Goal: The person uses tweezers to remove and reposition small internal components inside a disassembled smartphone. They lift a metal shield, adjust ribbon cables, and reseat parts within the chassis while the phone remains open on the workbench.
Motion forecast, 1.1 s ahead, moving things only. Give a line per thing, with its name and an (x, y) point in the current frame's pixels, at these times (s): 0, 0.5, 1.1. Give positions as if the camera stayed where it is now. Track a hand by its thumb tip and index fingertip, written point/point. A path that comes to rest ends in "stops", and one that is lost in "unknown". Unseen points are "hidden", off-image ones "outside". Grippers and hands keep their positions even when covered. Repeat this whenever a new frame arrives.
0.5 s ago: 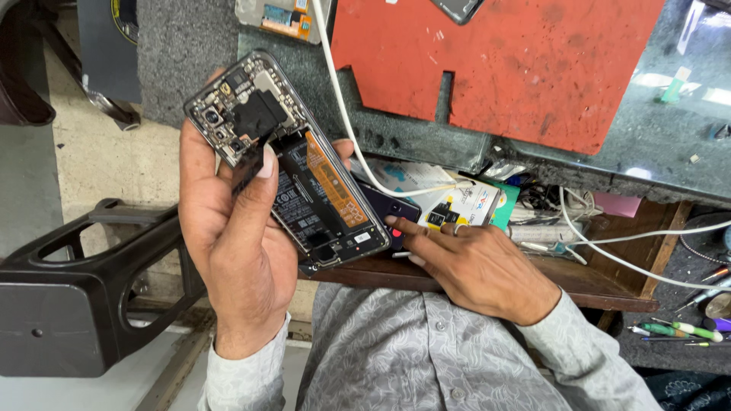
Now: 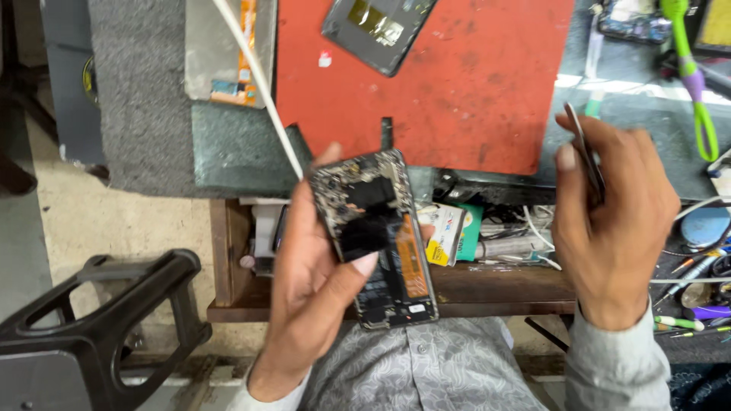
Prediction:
opened smartphone with exposed internals: (373, 237) (429, 238) (461, 245)
silver metal tweezers: (585, 154) (573, 97) (573, 97)
left hand: (369, 249)/(333, 146) (436, 223)/(415, 157) (468, 248)/(454, 176)
right hand: (566, 149)/(574, 131) (542, 171)/(542, 146) (487, 221)/(493, 178)

